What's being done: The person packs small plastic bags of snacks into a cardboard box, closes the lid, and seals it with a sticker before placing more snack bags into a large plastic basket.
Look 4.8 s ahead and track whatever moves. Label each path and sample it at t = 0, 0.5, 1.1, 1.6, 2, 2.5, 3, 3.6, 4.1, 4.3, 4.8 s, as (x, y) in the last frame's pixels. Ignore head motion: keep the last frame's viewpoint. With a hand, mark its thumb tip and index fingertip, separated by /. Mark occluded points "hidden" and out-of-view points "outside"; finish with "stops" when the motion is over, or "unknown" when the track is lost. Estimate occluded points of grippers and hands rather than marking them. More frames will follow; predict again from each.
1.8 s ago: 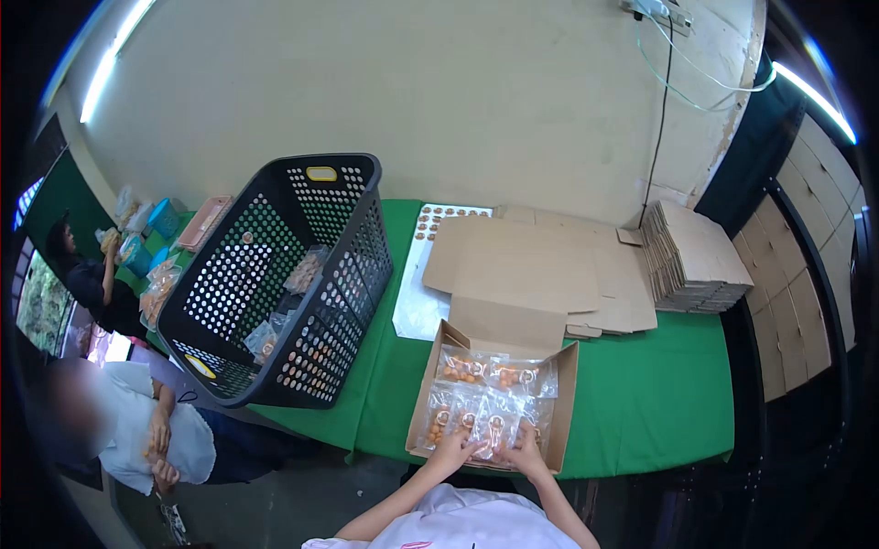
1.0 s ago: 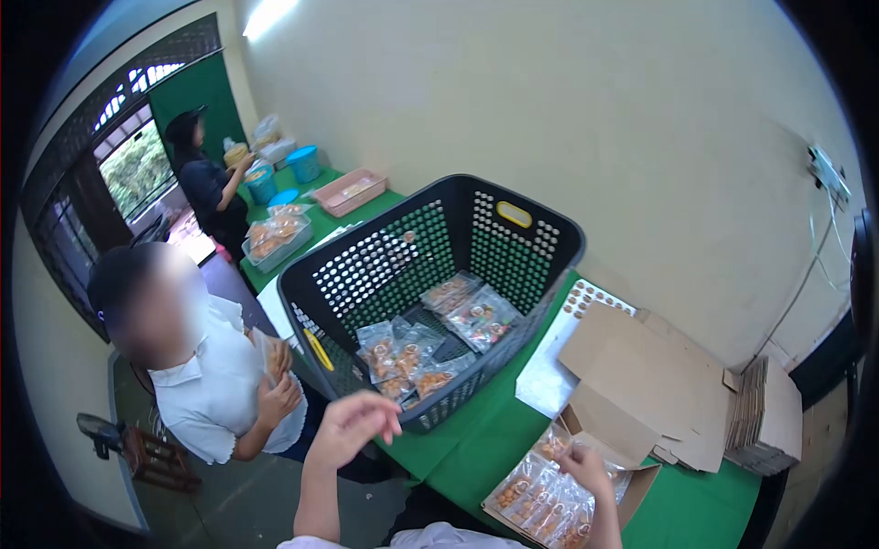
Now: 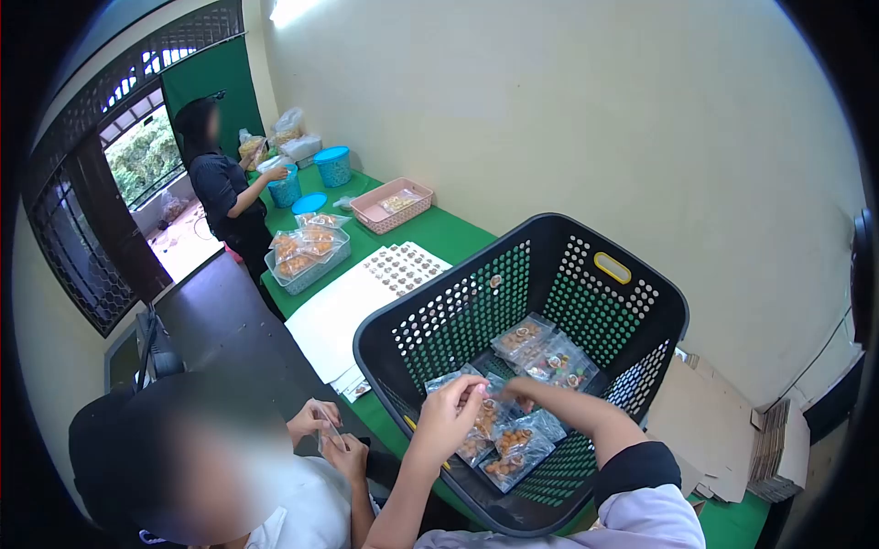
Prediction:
clear zip bag of orange snacks with a green piece: (494, 408) (480, 346) (637, 439) (630, 527) (649, 531) (657, 524) (665, 501) (670, 515) (680, 522) (677, 524) (654, 524)
left hand: (484, 388)/(487, 384) (485, 389)/(488, 387) (557, 461)/(563, 457) (626, 534)/(619, 531) (647, 540)/(643, 534) (658, 536)/(655, 526) (660, 516)/(656, 510) (668, 523)/(662, 518) (673, 531)/(670, 525) (673, 536)/(671, 530) (656, 529)/(654, 527)
right hand: (495, 407)/(515, 405) (473, 344)/(481, 341) (661, 431)/(654, 408) (642, 532)/(651, 511) (654, 543)/(650, 540) (664, 532)/(656, 534) (674, 509)/(666, 509) (678, 521)/(669, 522) (685, 531)/(680, 531) (679, 531)/(674, 532) (658, 532)/(655, 533)

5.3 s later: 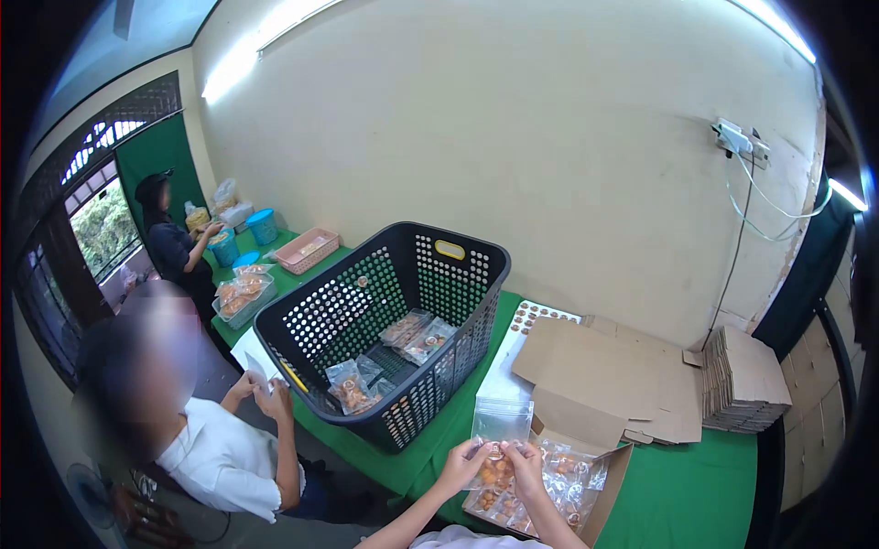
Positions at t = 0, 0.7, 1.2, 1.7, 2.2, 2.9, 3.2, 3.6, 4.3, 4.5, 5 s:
clear zip bag of orange snacks with a green piece: (499, 443) (536, 456) (543, 464) (545, 470) (557, 462) (536, 477) (565, 459) (554, 490) (571, 482) (563, 469) (553, 452)
left hand: (490, 447)/(492, 447) (523, 464)/(525, 464) (531, 473)/(532, 471) (547, 452)/(547, 449) (554, 446)/(552, 445) (503, 398)/(509, 412) (559, 473)/(563, 451) (558, 467)/(559, 460) (555, 450)/(557, 450) (547, 444)/(549, 442) (550, 479)/(548, 451)
right hand: (505, 446)/(503, 447) (538, 464)/(536, 459) (543, 476)/(541, 469) (550, 472)/(549, 467) (565, 453)/(562, 450) (553, 482)/(544, 471) (561, 472)/(565, 454) (560, 473)/(564, 461) (593, 461)/(586, 457) (585, 463)/(577, 457) (562, 466)/(567, 448)

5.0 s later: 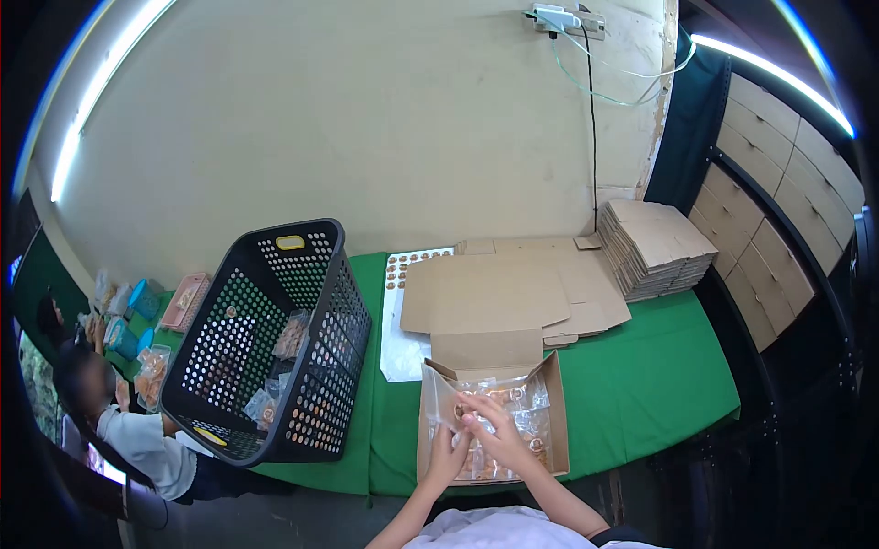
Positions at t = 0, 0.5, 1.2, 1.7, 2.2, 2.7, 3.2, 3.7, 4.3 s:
clear zip bag of orange snacks with a green piece: (450, 408) (478, 441) (478, 418) (471, 395) (498, 411) (512, 447) (509, 442) (510, 456) (510, 456)
left hand: (471, 430)/(455, 403) (464, 439)/(472, 452) (456, 428)/(466, 453) (463, 432)/(470, 439) (485, 444)/(489, 443) (489, 466)/(487, 433) (491, 461)/(481, 433) (479, 411)/(473, 393) (474, 406)/(470, 392)
right hand: (468, 418)/(465, 397) (493, 436)/(493, 454) (507, 427)/(516, 451) (507, 432)/(499, 451) (508, 432)/(505, 426) (514, 454)/(528, 439) (503, 464)/(518, 432) (488, 410)/(491, 391) (489, 409)/(496, 388)

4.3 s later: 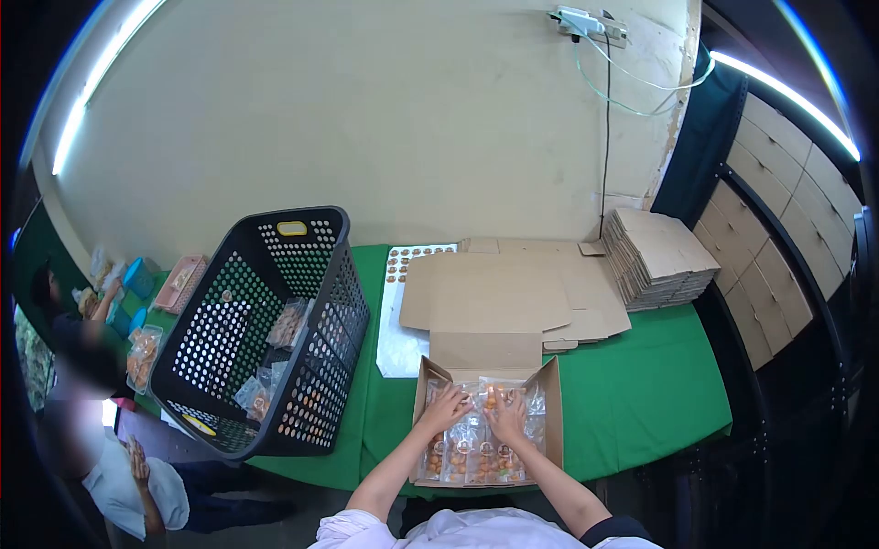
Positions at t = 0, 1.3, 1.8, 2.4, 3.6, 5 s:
clear zip bag of orange snacks: hidden (169, 376) (286, 390) (225, 335) (411, 396) (429, 388)
left hand: (471, 407)/(467, 393) (145, 317)/(160, 310) (182, 325)/(181, 316) (173, 329)/(172, 329) (417, 418)/(418, 410) (419, 397)/(421, 394)
right hand: (485, 411)/(494, 390) (156, 298)/(159, 283) (272, 390)/(275, 378) (221, 349)/(230, 340) (428, 418)/(420, 410) (426, 400)/(427, 398)

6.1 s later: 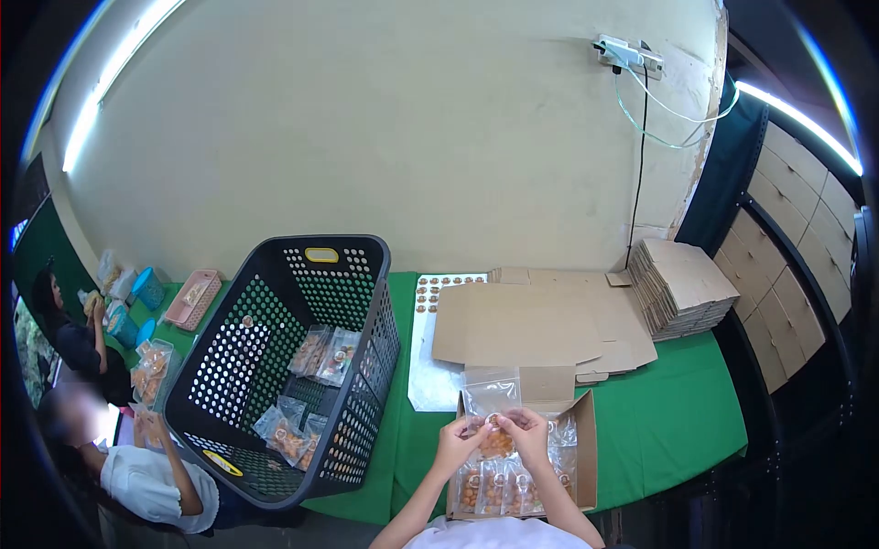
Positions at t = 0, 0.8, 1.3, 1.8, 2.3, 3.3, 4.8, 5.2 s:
clear zip bag of orange snacks: (494, 414) (494, 411) (492, 406) (492, 406) (492, 398) (493, 397) (489, 404) (494, 415)
left hand: (489, 427)/(487, 424) (495, 429)/(493, 421) (492, 420)/(490, 416) (488, 411)/(489, 412) (491, 411)/(488, 411) (490, 407)/(490, 407) (481, 397)/(483, 401) (490, 390)/(490, 389)
right hand: (501, 419)/(502, 414) (502, 411)/(504, 409) (503, 410)/(505, 406) (503, 409)/(505, 407) (504, 401)/(507, 398) (502, 400)/(507, 395) (497, 406)/(492, 400) (499, 386)/(497, 388)

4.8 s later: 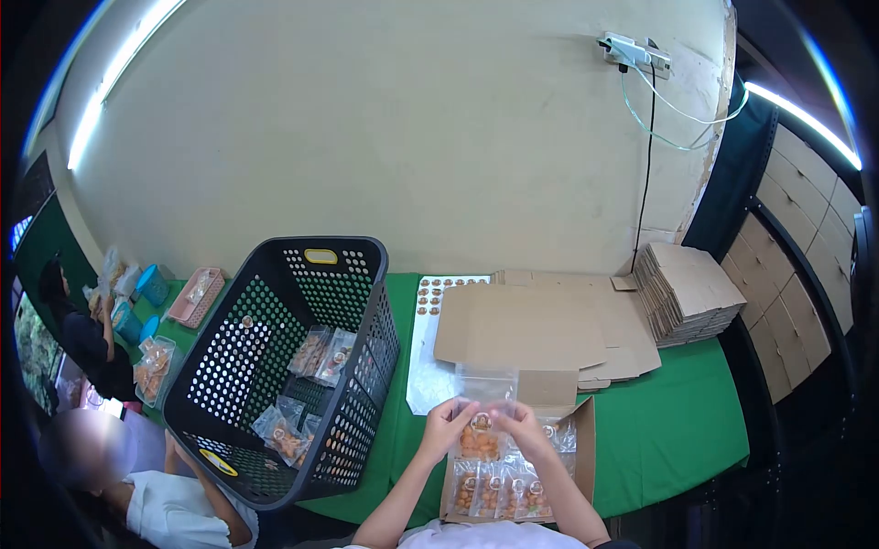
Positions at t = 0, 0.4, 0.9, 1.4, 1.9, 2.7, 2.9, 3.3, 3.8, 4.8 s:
clear zip bag of orange snacks: (483, 413) (488, 425) (488, 428) (479, 424) (468, 425) (483, 421) (504, 409) (501, 421) (498, 427) (471, 438)
left hand: (476, 406)/(478, 410) (485, 400)/(486, 398) (475, 400)/(475, 405) (464, 407)/(463, 399) (467, 414)/(469, 410) (456, 407)/(461, 406) (439, 407)/(459, 412) (458, 410)/(494, 425) (474, 419)/(475, 406) (440, 420)/(439, 420)
right hand: (492, 415)/(487, 409) (494, 396)/(492, 397) (503, 404)/(504, 407) (505, 409)/(496, 409) (480, 412)/(491, 396) (503, 406)/(501, 407) (544, 390)/(536, 393) (562, 404)/(550, 413) (517, 432)/(504, 429) (500, 443)/(487, 434)

